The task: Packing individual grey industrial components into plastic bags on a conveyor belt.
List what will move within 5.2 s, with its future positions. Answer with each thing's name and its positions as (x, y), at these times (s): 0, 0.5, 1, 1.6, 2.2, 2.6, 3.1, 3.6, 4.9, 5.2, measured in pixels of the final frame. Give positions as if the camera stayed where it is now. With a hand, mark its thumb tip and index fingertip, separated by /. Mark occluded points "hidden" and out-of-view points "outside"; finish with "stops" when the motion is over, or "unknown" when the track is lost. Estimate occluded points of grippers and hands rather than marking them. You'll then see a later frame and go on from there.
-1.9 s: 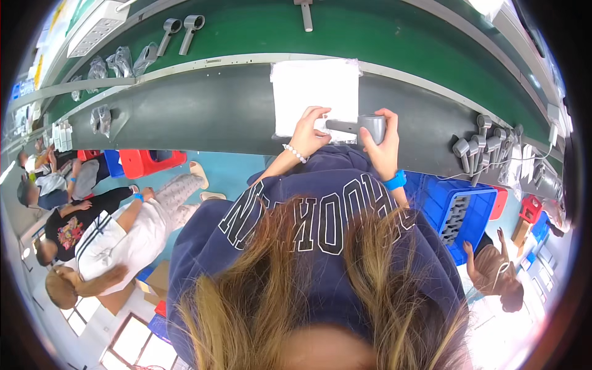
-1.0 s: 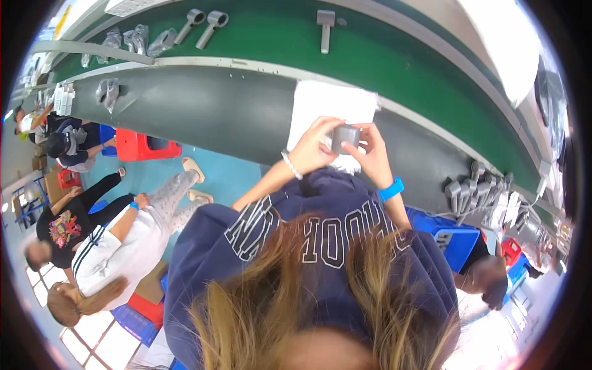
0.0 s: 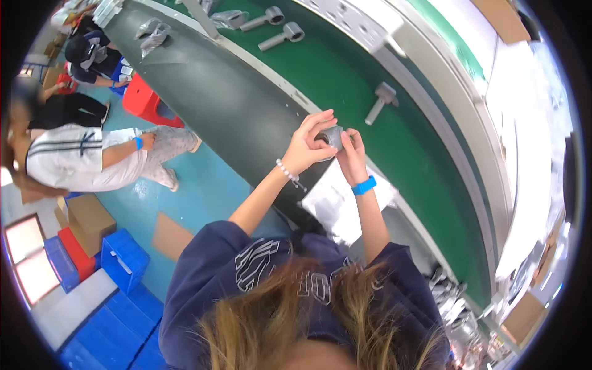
grey handheld fan: (331, 138) (326, 64) stops
grey handheld fan: (381, 101) (371, 108) (361, 114) (392, 233) (349, 294) (377, 267) (376, 259) (377, 260) (374, 253) (369, 252)
grey handheld fan: (265, 18) (265, 18) (264, 25) (387, 108) (384, 111) (357, 88) stops
grey handheld fan: (284, 36) (284, 36) (277, 32) (398, 122) (389, 123) stops
left hand: (334, 149)/(332, 114) (274, 51)/(271, 31) (266, 45)/(262, 35) (392, 137)/(384, 125) (404, 144)/(398, 135) (343, 226)/(347, 226) (331, 229)/(337, 228) (350, 222)/(353, 220) (349, 233)/(354, 225) (350, 235)/(362, 230)
right hand: (345, 132)/(345, 135) (360, 64)/(358, 66) (362, 69)/(371, 70) (419, 233)/(409, 228) (357, 301)/(355, 293) (384, 277)/(382, 267) (381, 270)/(377, 260) (386, 272)/(382, 266) (379, 261)/(389, 262) (372, 259)/(386, 258)

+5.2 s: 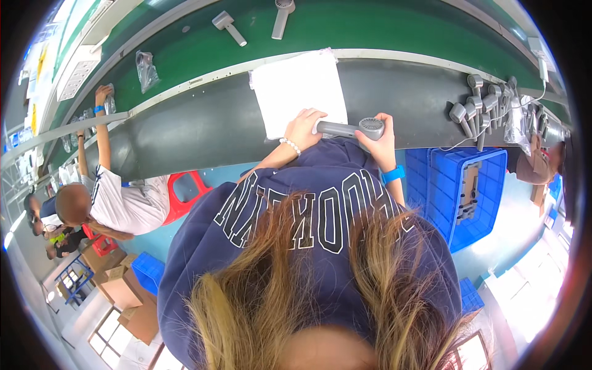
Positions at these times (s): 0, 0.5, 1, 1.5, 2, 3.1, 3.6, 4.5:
grey handheld fan: (354, 129) (341, 126) (335, 119) (329, 82) (323, 23) (280, 8) stops
grey handheld fan: (228, 27) (228, 27) (228, 27) (228, 27) (228, 27) (246, 60) (369, 124) (337, 121)
left hand: (320, 131)/(325, 116) (323, 132)/(335, 108) (329, 141)/(336, 108) (321, 78)/(319, 60) (341, 137)/(339, 136) (315, 133)/(318, 131) (314, 129)/(313, 119) (336, 141)/(339, 110)
right hand: (358, 132)/(375, 118) (346, 124)/(355, 113) (331, 129)/(352, 108) (334, 102)/(327, 78) outside (251, 64)/(254, 45) (383, 127)/(382, 123) (342, 127)/(354, 115)

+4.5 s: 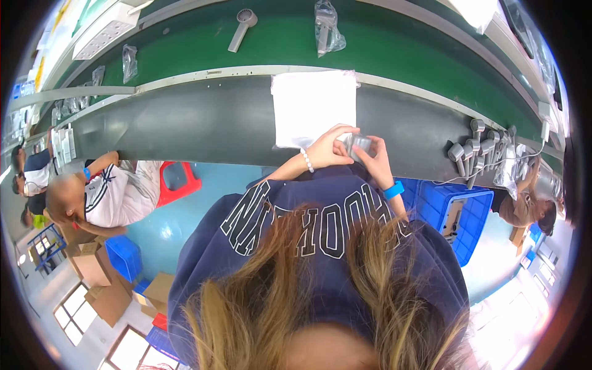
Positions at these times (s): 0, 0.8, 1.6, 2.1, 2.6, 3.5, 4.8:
grey handheld fan: (358, 145) (341, 49) (213, 47) stops
grey handheld fan: (242, 28) (242, 28) (242, 28) (208, 40) (281, 85) (346, 124) (365, 127)
left hand: (349, 159)/(357, 132) (343, 89)/(344, 72) (342, 145)/(341, 142) (274, 137)/(274, 135) (321, 123)/(322, 122) (330, 135)/(331, 121) (349, 145)/(356, 117)
right hand: (356, 147)/(367, 137) (351, 96)/(351, 69) (266, 17)/outside (240, 28)/(229, 14) (304, 89)/(307, 66) (355, 134)/(361, 115) (355, 120)/(374, 115)

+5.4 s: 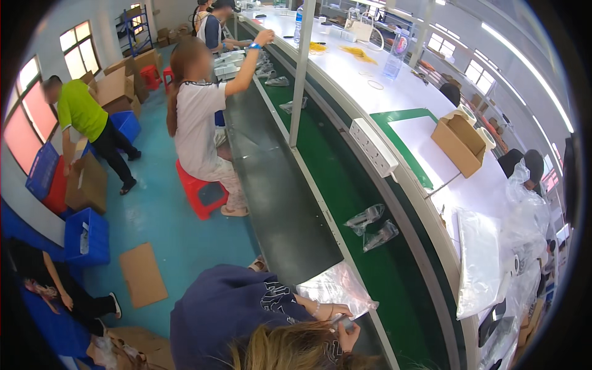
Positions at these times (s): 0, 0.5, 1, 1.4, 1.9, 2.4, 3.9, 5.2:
grey handheld fan: (344, 325) (334, 316) (318, 315) (369, 299) (390, 279) stops
grey handheld fan: hidden hidden hidden outside outside outside (351, 340) (350, 349)
grey handheld fan: hidden hidden hidden hidden outside outside (358, 358) (362, 354)
grey handheld fan: hidden hidden hidden hidden outside outside (368, 355) (372, 356)
grey handheld fan: hidden hidden hidden hidden outside outside (385, 354) (389, 354)
grey handheld fan: hidden hidden hidden hidden outside outside (356, 369) (361, 367)
grey handheld fan: hidden hidden hidden hidden outside outside (372, 364) (377, 366)
left hand: (328, 327)/(352, 316) (326, 320)/(349, 318) (331, 321)/(352, 306) (298, 316)/(309, 321) (307, 327)/(316, 326) outside (330, 344)/(332, 333) (309, 321)/(319, 320)
right hand: (341, 323)/(349, 322) (331, 315)/(347, 313) (315, 324)/(340, 315) (386, 304)/(395, 305) (400, 345)/(411, 347) outside (358, 367)/outside (338, 353)/(356, 354)

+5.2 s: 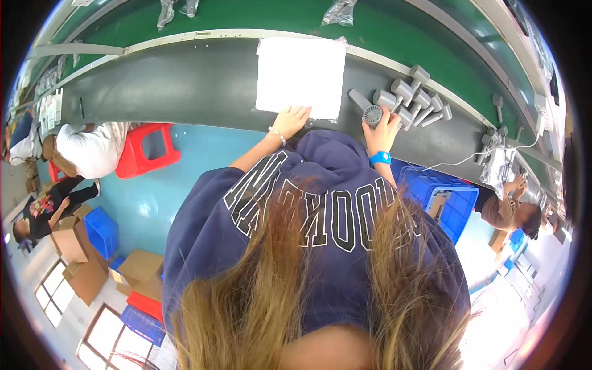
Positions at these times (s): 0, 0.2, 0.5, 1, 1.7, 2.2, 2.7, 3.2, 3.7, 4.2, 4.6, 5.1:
grey handheld fan: (367, 109) (367, 112) (369, 120) (363, 134) (342, 142) (350, 135) (357, 123) (349, 106) (361, 50) (342, 18) stops
grey handheld fan: (384, 100) (384, 100) (384, 100) (384, 100) (384, 100) (384, 100) (384, 100) (384, 100) (384, 100) (384, 100) (382, 111) (362, 126)
left hand: (303, 120)/(309, 109) (307, 117)/(308, 112) (305, 121)/(305, 117) (308, 112)/(313, 104) (334, 133)/(340, 102) (340, 134)/(351, 106) (337, 126)/(339, 92) (317, 97)/(313, 81) (306, 117)/(311, 109) (304, 122)/(305, 120) (303, 116)/(306, 114) (305, 113)/(315, 107)
right hand: (366, 121)/(383, 107) (364, 122)/(382, 108) (361, 126)/(380, 114) (383, 126)/(373, 121) (357, 115)/(350, 110) (337, 119)/(356, 110) (341, 132)/(349, 104) (344, 111)/(355, 112) (371, 39)/(377, 49) (382, 62)/(385, 51) (380, 110)/(379, 90) (360, 119)/(377, 107)

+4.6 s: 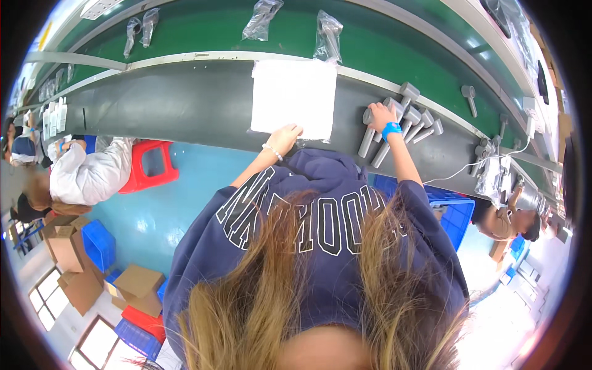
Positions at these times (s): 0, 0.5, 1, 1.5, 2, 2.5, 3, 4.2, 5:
grey handheld fan: (369, 128) (346, 143) (334, 136) (330, 140) (343, 135) (341, 111) (352, 47) (337, 39) (337, 39)
grey handheld fan: (392, 106) (392, 106) (392, 106) (392, 106) (392, 106) (392, 106) (392, 106) (374, 142) (350, 137)
left hand: (296, 136)/(299, 133) (298, 133)/(307, 127) (317, 140)/(326, 121) (320, 148)/(333, 121) (324, 145)/(344, 124) (327, 121)/(332, 96) (295, 141)/(295, 137) (302, 130)/(303, 125) (318, 147)/(325, 128)
right hand: (372, 127)/(371, 108) (350, 137)/(367, 125) (330, 129)/(345, 117) (332, 139)/(338, 124) (330, 138)/(343, 122) (330, 121)/(343, 93) (361, 33)/(361, 30) (371, 141)/(382, 124) (348, 133)/(364, 125)

